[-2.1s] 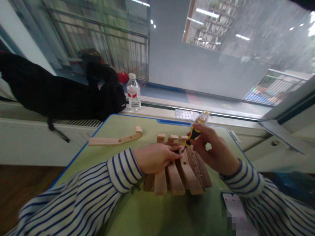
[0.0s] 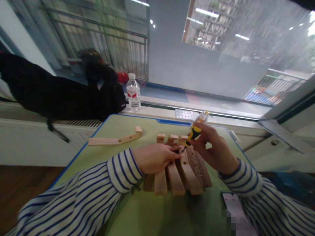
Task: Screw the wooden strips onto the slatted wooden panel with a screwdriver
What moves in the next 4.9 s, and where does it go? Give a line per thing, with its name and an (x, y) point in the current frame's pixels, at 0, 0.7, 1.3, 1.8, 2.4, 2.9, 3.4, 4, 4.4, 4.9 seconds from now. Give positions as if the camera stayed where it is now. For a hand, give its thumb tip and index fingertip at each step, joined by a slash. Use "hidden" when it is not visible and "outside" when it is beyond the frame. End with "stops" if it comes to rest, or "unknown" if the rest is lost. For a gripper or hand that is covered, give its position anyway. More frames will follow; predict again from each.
yellow and black screwdriver: (192, 136) (193, 136) (192, 137) (195, 138) (197, 135) (198, 133) (198, 135) (194, 134) stops
left hand: (172, 159)/(185, 158) (172, 159)/(187, 158) (172, 158)/(187, 158) (183, 144)/(185, 140) (198, 140)/(196, 135) (198, 139)/(196, 138) (199, 139)/(196, 140) (198, 141)/(189, 142) (196, 141)/(191, 141) (196, 141)/(193, 141)
right hand: (193, 144)/(194, 125) (192, 141)/(192, 127) (192, 141)/(192, 126) (196, 143)/(193, 127) (207, 137)/(195, 125) (208, 137)/(197, 123) (206, 136)/(196, 126) (202, 136)/(191, 126) (199, 136)/(191, 127) (198, 136)/(192, 127)

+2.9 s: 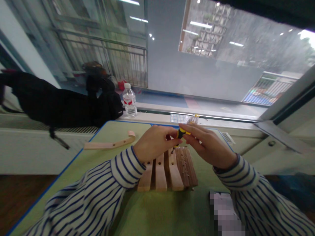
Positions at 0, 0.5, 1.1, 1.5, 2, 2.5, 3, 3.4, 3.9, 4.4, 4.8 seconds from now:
left hand: (181, 140)/(181, 140) (181, 141)/(181, 142) (181, 142)/(175, 143) (179, 142)/(177, 143) (179, 142)/(179, 142) (179, 143)/(175, 144) stops
right hand: (187, 138)/(178, 125) (185, 137)/(176, 128) (181, 137)/(172, 129) (179, 137)/(173, 130) (178, 137)/(174, 130) (179, 139)/(172, 129) (178, 139)/(173, 131) (178, 139)/(173, 131) (180, 141)/(172, 129) (179, 139)/(173, 131) (178, 139)/(174, 130)

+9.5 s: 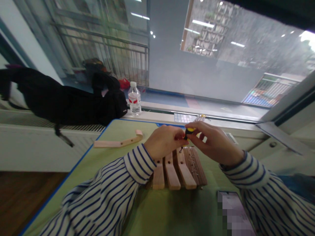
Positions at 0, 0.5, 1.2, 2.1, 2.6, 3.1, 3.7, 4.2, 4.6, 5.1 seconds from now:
left hand: (188, 142)/(184, 142) (187, 142)/(186, 144) (187, 142)/(187, 143) (183, 139)/(182, 142) (182, 140)/(183, 143) (182, 140)/(180, 145) (182, 140)/(181, 144) (185, 144)/(187, 139) (188, 144)/(188, 141) (186, 139)/(188, 133)

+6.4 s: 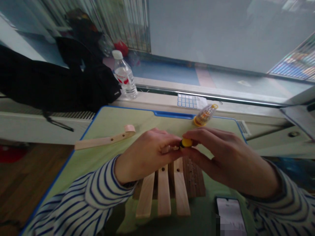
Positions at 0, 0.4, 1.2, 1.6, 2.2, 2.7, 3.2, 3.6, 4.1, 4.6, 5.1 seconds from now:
left hand: (185, 153)/(183, 150) (184, 153)/(185, 153) (183, 155)/(182, 154) (183, 156)/(182, 154) (184, 155)/(185, 153) (184, 155)/(186, 154) (185, 155)/(179, 154) (186, 157)/(182, 158) (186, 158)/(178, 158) (185, 156)/(182, 157) (185, 157)/(182, 158)
right hand: (187, 152)/(184, 143) (189, 153)/(187, 146) (191, 157)/(182, 146) (188, 155)/(183, 146) (193, 158)/(182, 144) (190, 157)/(184, 146) (192, 160)/(177, 144) (190, 159)/(183, 148) (187, 160)/(183, 148) (188, 157)/(181, 145) (188, 159)/(185, 148)

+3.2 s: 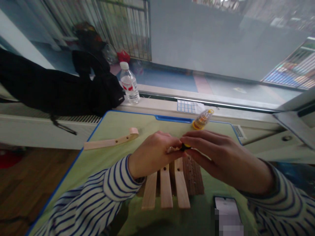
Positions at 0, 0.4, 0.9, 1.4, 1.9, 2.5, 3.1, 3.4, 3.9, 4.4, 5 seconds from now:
right hand: (191, 155)/(179, 142) (189, 154)/(183, 146) (187, 155)/(183, 146) (188, 153)/(181, 144) (188, 155)/(185, 146) (193, 157)/(180, 147) (190, 154)/(186, 146) (188, 154)/(186, 147) (192, 157)/(184, 150) (189, 154)/(185, 146) (190, 157)/(182, 144)

